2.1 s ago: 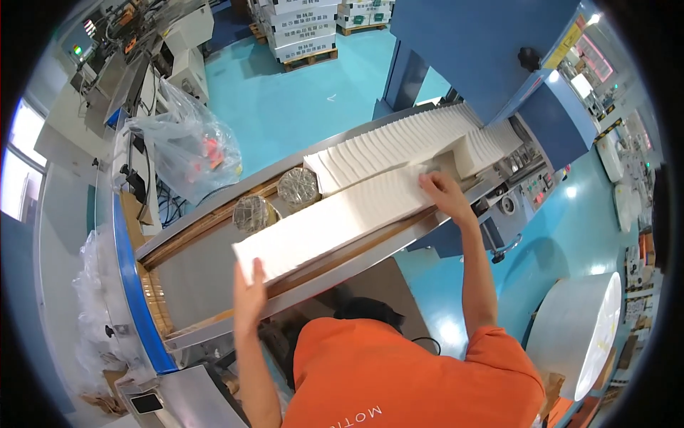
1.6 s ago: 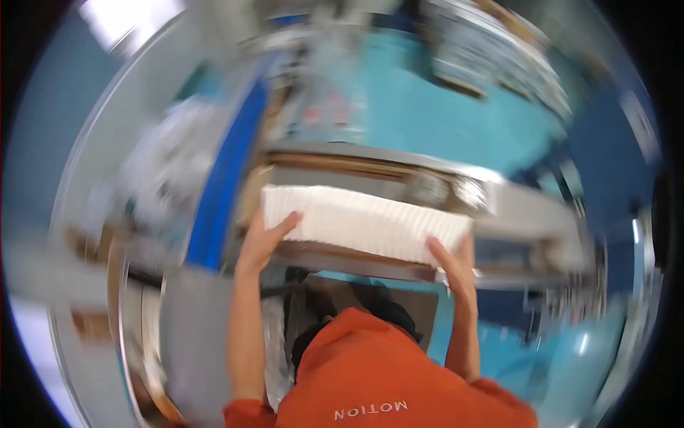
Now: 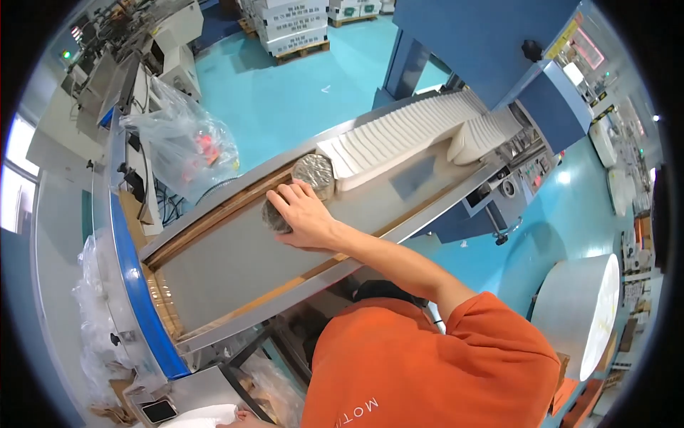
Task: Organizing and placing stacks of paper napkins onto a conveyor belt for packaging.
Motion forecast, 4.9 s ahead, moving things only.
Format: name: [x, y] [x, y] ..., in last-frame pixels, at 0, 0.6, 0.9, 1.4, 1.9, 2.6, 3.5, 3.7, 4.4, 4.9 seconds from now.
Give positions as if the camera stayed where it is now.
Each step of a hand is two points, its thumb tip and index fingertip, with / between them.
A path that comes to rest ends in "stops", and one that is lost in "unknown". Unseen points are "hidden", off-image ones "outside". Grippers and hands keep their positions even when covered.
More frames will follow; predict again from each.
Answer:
row of white folded paper napkins: [201, 418] [198, 427] outside [199, 420] [210, 413] outside outside outside outside outside
tape-wrapped cylindrical weight: [282, 213] [451, 154] [419, 172] hidden hidden hidden hidden hidden hidden hidden
left hand: [237, 411]/[221, 427] [244, 412]/[227, 421] [248, 421]/outside outside outside outside outside outside outside outside
right hand: [282, 239]/[273, 195] [429, 177]/[444, 154] [242, 400]/[224, 383] [225, 413]/[232, 391] [209, 393]/[215, 379] [182, 385]/[190, 374] [181, 365]/[189, 363] [197, 393]/[200, 379] stops

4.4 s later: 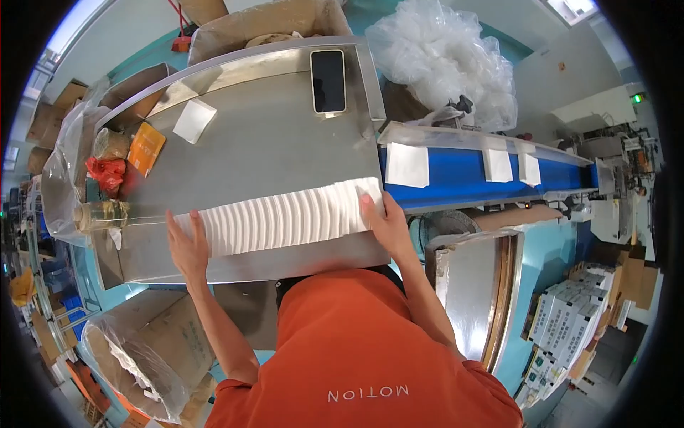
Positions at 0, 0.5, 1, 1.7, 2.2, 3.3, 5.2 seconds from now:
row of white folded paper napkins: [280, 220] [281, 217] [282, 216] [292, 213] [290, 214] [302, 211] [308, 202]
left hand: [194, 213]/[167, 211] [200, 212]/[170, 210] [207, 210]/[174, 208] [219, 208]/[183, 207] [227, 206]/[188, 206] [227, 207]/[203, 202] [270, 210]/[227, 190]
right hand: [364, 201]/[370, 196] [361, 197]/[365, 198] [364, 197]/[366, 198] [386, 211]/[382, 211] [396, 201]/[389, 200] [397, 193]/[388, 196] [384, 197]/[378, 199]

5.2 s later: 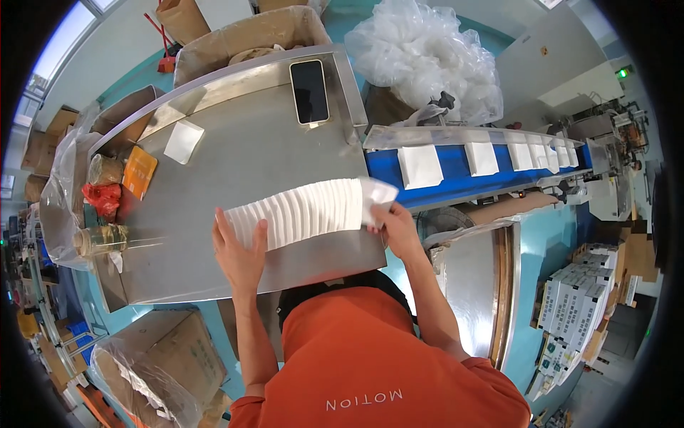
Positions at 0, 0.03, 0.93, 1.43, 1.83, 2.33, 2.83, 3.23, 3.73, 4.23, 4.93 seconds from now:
row of white folded paper napkins: [297, 213] [297, 212] [304, 213] [306, 213] [306, 213] [308, 210] [310, 211] [311, 211] [312, 209] [316, 207] [309, 207]
left hand: [261, 224]/[217, 209] [262, 224]/[218, 208] [276, 223]/[228, 206] [282, 225]/[233, 206] [291, 225]/[240, 205] [300, 225]/[248, 201] [308, 226]/[257, 198] [321, 226]/[278, 195] [334, 226]/[295, 192] [337, 223]/[303, 187] [331, 220]/[304, 187]
right hand: [373, 200]/[368, 203] [378, 195]/[371, 198] [365, 207]/[360, 210] [365, 202]/[360, 204] [354, 207]/[348, 210] [338, 194]/[344, 187] [363, 206]/[358, 210] [355, 208]/[347, 210] [352, 203]/[347, 205] [377, 191]/[368, 197] [396, 167]/[383, 174]

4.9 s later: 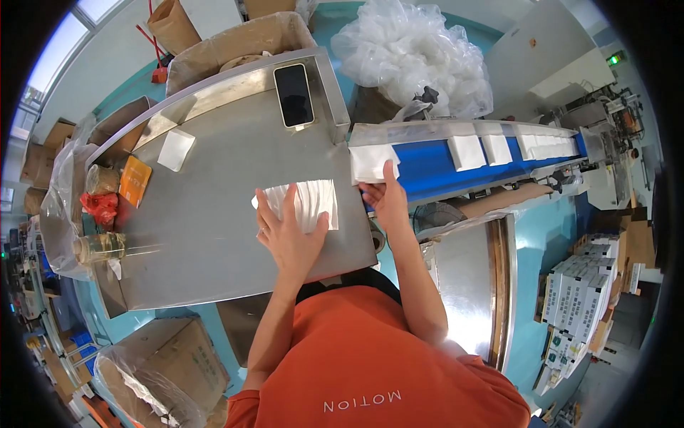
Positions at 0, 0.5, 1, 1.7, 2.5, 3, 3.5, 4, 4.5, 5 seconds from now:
row of white folded paper napkins: [299, 207] [304, 204] [307, 204] [312, 205] [321, 200] [315, 201] [317, 202] [326, 201] [327, 201] [333, 198]
left hand: [322, 219]/[293, 187] [323, 217]/[293, 186] [326, 214]/[301, 185] [332, 218]/[304, 185] [320, 207]/[290, 183] [321, 213]/[282, 189] [329, 214]/[292, 187] [330, 211]/[306, 188] [330, 213]/[305, 187] [322, 204]/[315, 187]
right hand: [386, 165]/[374, 172] [340, 200]/[353, 197] [347, 186]/[346, 189] [347, 192]/[343, 198] [373, 186]/[363, 194] [363, 199]/[356, 201] [363, 198]/[356, 203] [366, 189]/[358, 195] [350, 201]/[343, 204] [347, 194]/[344, 197]

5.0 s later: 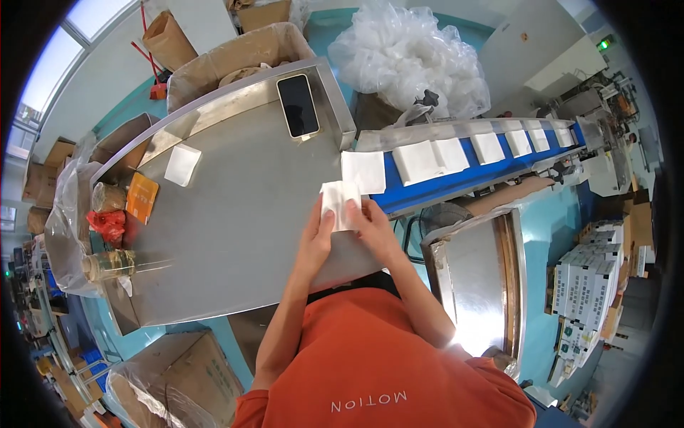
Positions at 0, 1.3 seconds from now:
left hand: [331, 212]/[323, 196] [447, 214]/[458, 193]
right hand: [354, 200]/[351, 204] [419, 351]/[415, 348]

